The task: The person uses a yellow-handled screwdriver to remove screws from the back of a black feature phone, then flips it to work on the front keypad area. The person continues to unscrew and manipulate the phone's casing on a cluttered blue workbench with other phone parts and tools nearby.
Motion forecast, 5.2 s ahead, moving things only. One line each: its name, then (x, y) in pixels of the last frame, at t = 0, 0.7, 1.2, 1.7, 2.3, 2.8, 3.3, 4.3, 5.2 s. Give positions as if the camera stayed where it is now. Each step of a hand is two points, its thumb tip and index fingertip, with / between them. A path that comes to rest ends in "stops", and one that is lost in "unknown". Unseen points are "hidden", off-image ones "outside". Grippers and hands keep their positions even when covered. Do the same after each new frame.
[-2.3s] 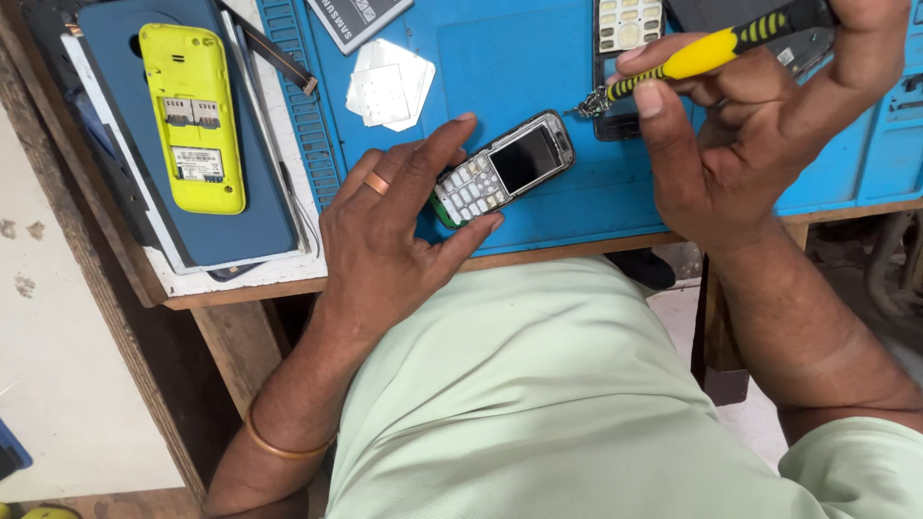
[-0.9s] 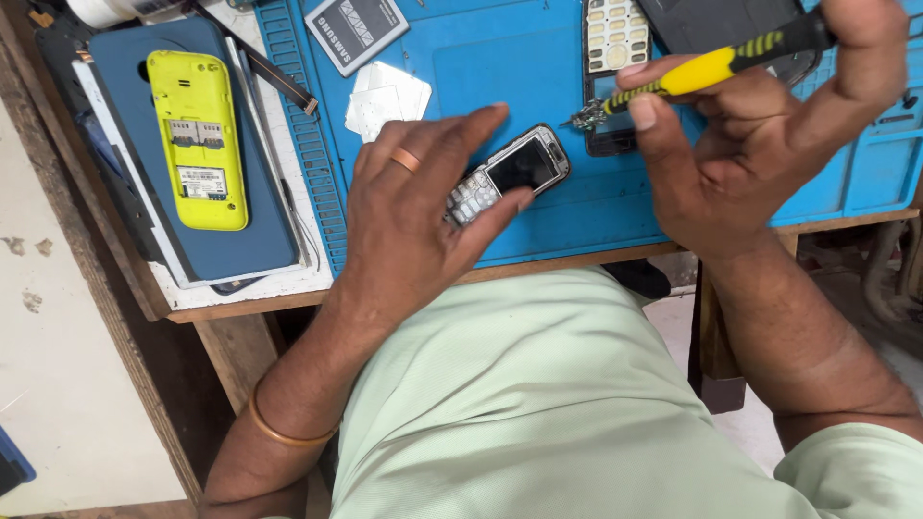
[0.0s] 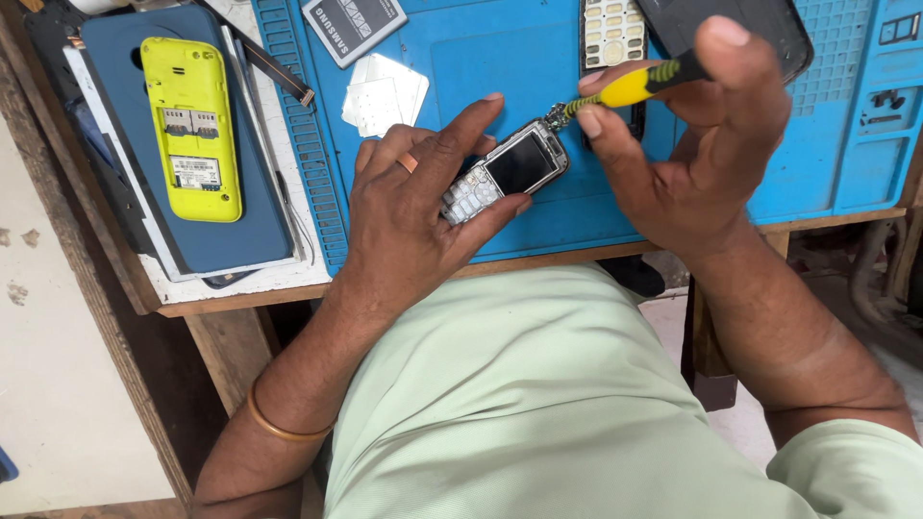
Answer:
black feature phone with exposed keypad: (498, 176) (485, 171) (491, 154) (492, 152) (492, 147) stops
yellow and black screwdriver: (632, 88) (586, 54) (617, 12) (634, 24) (631, 16) (617, 31) (598, 35) (610, 24) (605, 28)
left hand: (527, 218)/(491, 104) (514, 206)/(475, 93) (519, 183)/(481, 79) (518, 182)/(484, 80) (520, 181)/(483, 77) (521, 179)/(490, 80) (516, 177)/(477, 71) (523, 182)/(474, 73) (520, 184)/(475, 75)
right hand: (596, 108)/(705, 44) (549, 96)/(641, 5) (586, 55)/outside (583, 54)/outside (583, 54)/outside (572, 63)/outside (568, 68)/outside (554, 68)/outside (552, 51)/outside

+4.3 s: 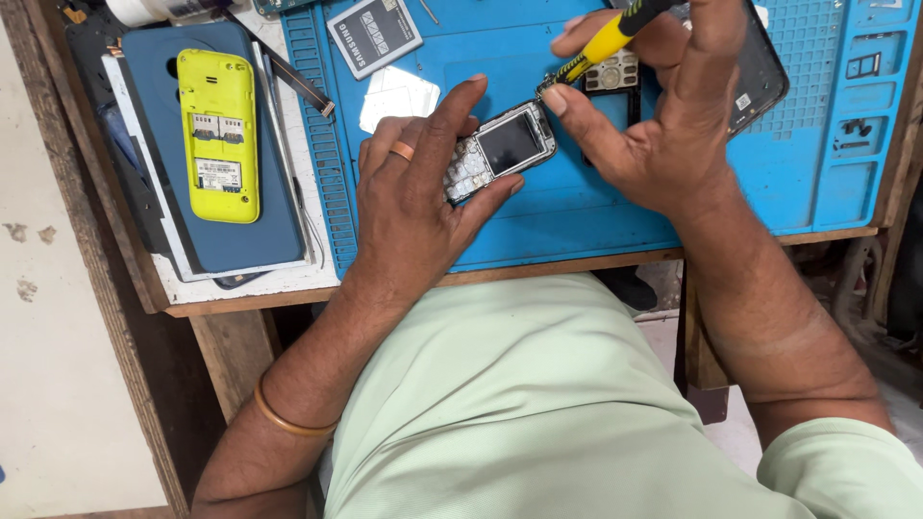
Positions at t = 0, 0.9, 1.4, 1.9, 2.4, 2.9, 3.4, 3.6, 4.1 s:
yellow and black screwdriver: (606, 42) (602, 45) (592, 38) (593, 35) (599, 39) (610, 38) (600, 61) (607, 49) (619, 43)
right hand: (554, 83)/outside (552, 67)/outside (571, 69)/outside (555, 76)/outside (562, 78)/outside (574, 70)/outside (550, 101)/(644, 18) (564, 76)/outside (573, 72)/outside

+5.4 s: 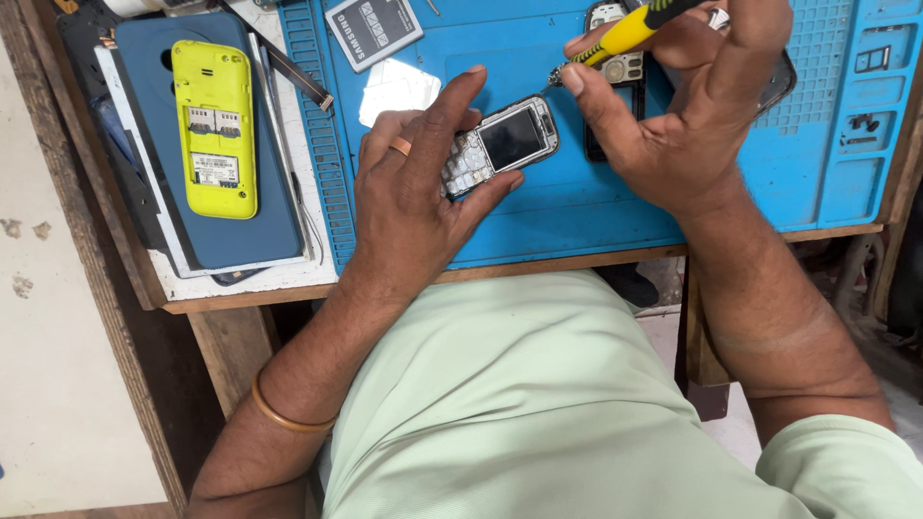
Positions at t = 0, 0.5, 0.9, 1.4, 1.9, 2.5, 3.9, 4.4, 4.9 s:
black feature phone with exposed keypad: (490, 148) (488, 150) (490, 150) (491, 151) (493, 153) (491, 153) (497, 156) (472, 141) (483, 149)
yellow and black screwdriver: (627, 33) (612, 46) (608, 51) (639, 26) (638, 21) (630, 30) (646, 6) outside (678, 0)
left hand: (521, 188)/(481, 83) (521, 190)/(481, 85) (520, 190)/(479, 85) (520, 190)/(480, 84) (523, 191)/(483, 87) (522, 191)/(483, 86) (519, 192)/(512, 111) (485, 177)/(503, 160) (498, 169)/(486, 130)
right hand: (581, 64)/outside (567, 72)/outside (573, 79)/outside (585, 65)/outside (589, 66)/outside (581, 59)/outside (614, 58)/(659, 4) (654, 34)/outside (638, 41)/outside

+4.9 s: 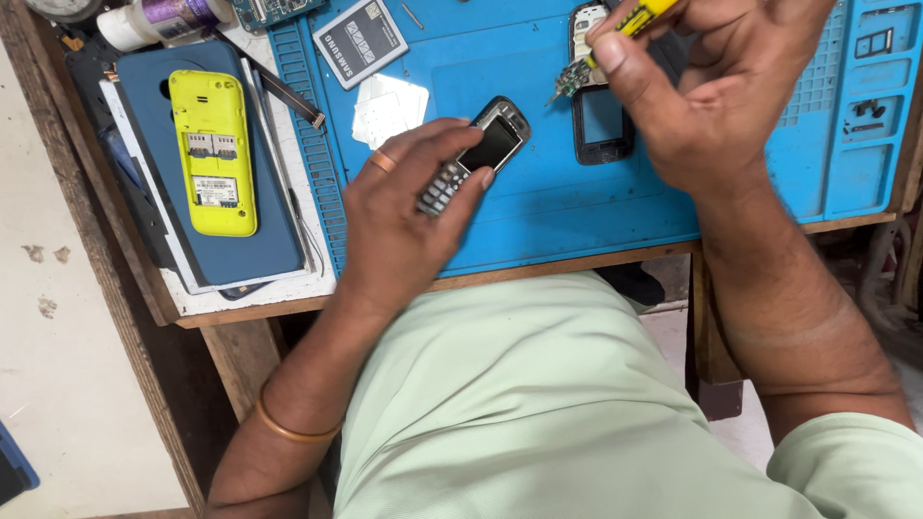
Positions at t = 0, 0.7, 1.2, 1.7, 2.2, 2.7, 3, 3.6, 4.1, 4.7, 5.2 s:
yellow and black screwdriver: (653, 6) (608, 43) (608, 40) (601, 44) (602, 42) (578, 83) (577, 73) (576, 74) (580, 70) (591, 66) (593, 67)
left hand: (487, 176)/(474, 139) (497, 191)/(463, 117) (499, 182)/(463, 114) (501, 184)/(461, 106) (500, 183)/(461, 102) (498, 181)/(457, 97) (497, 176)/(457, 94) (496, 176)/(452, 90) stops
right hand: (619, 46)/outside (576, 83)/outside (574, 79)/outside (561, 74)/outside (570, 78)/outside (538, 115)/(624, 52) (554, 109)/(610, 32) (544, 111)/(610, 26) (555, 96)/(618, 11) (542, 109)/(629, 0) (545, 105)/(636, 13)

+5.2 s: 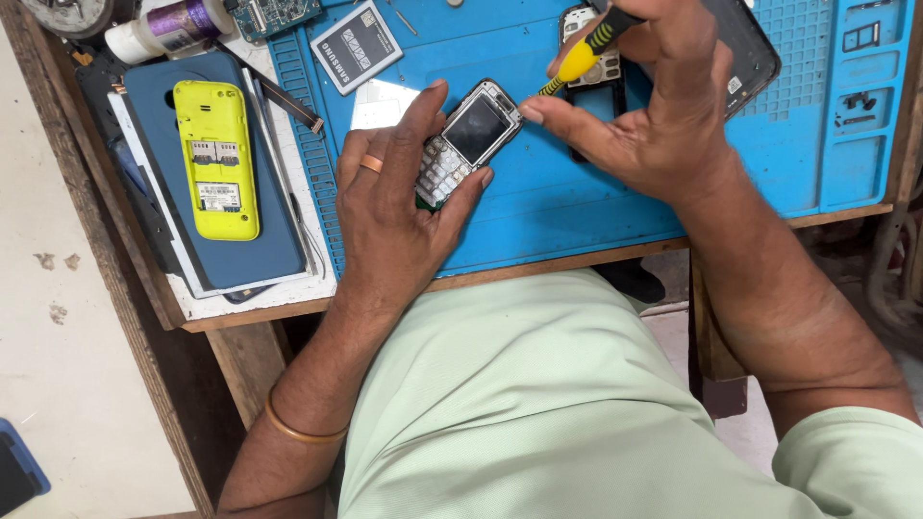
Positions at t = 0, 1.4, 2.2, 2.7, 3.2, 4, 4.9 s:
yellow and black screwdriver: (578, 62) (580, 45) (571, 35) (576, 56) (574, 32) (569, 40) (564, 61)
right hand: (535, 101)/(615, 5) (539, 87)/outside (539, 89)/outside (537, 100)/outside (544, 80)/outside (540, 80)/outside (528, 99)/(611, 7)

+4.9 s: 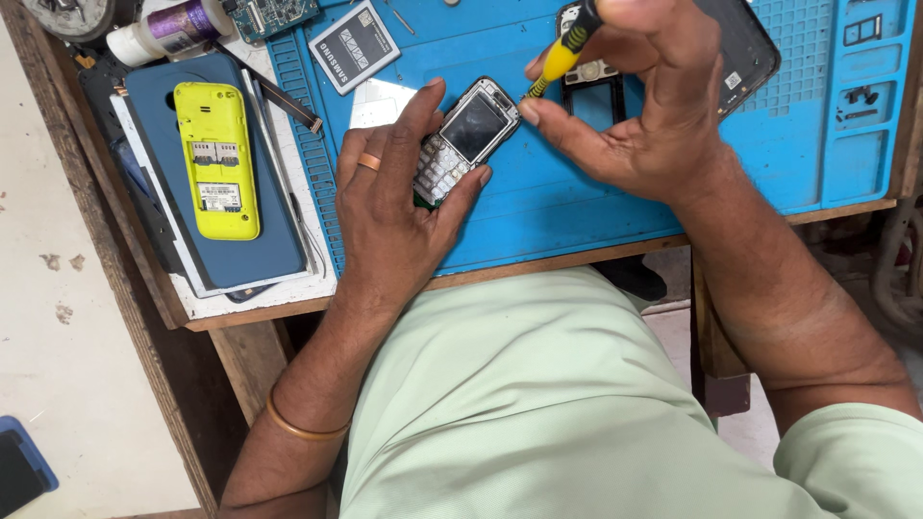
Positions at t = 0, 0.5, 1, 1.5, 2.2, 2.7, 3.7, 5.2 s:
yellow and black screwdriver: (561, 59) (563, 67) (570, 59) (569, 53) (565, 62) (569, 59) (579, 33) (583, 23)
right hand: (527, 98)/(607, 4) (538, 113)/(618, 13) (539, 101)/outside (541, 93)/outside (534, 104)/(591, 2) (535, 103)/outside (544, 77)/outside (550, 64)/outside

